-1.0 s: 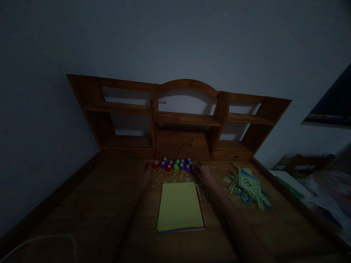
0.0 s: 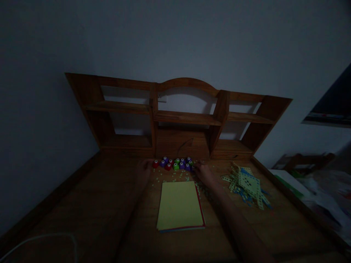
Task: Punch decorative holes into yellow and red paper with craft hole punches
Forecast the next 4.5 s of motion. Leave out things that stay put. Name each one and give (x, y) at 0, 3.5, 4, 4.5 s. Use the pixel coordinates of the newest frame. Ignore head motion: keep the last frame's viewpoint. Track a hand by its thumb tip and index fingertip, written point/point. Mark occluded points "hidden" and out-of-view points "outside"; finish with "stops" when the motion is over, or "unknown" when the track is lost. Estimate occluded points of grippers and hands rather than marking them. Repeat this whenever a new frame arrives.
stack of colored paper with yellow top sheet: (180, 205) hidden (187, 206) (212, 189)

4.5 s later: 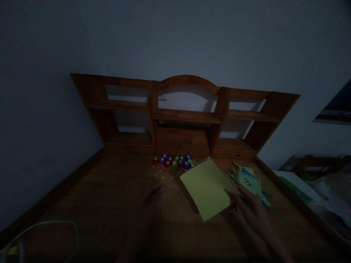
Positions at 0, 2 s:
stack of colored paper with yellow top sheet: (209, 188) (201, 218)
left hand: (164, 191)/(164, 188) (187, 174)/(189, 172)
right hand: (230, 193)/(228, 191) (226, 211)/(221, 210)

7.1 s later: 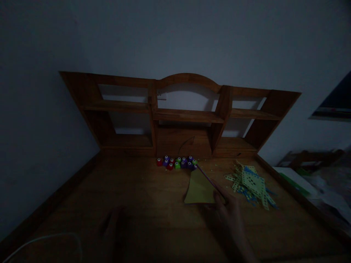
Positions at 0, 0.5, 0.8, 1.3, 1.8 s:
stack of colored paper with yellow top sheet: (200, 188) (177, 185) (167, 181) (196, 201) (184, 186)
right hand: (216, 192)/(214, 181) (192, 185)/(189, 177) (172, 180)/(173, 172) (214, 206)/(210, 191) (198, 185)/(195, 175)

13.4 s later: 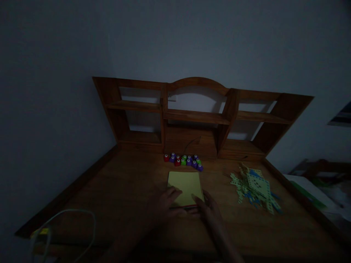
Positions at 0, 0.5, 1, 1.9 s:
left hand: (182, 211)/(183, 193) (183, 202)/(185, 193) (182, 198)/(180, 195) (183, 207)/(182, 196)
right hand: (197, 195)/(196, 190) (210, 192)/(201, 199) (208, 186)/(204, 193) (199, 203)/(201, 184)

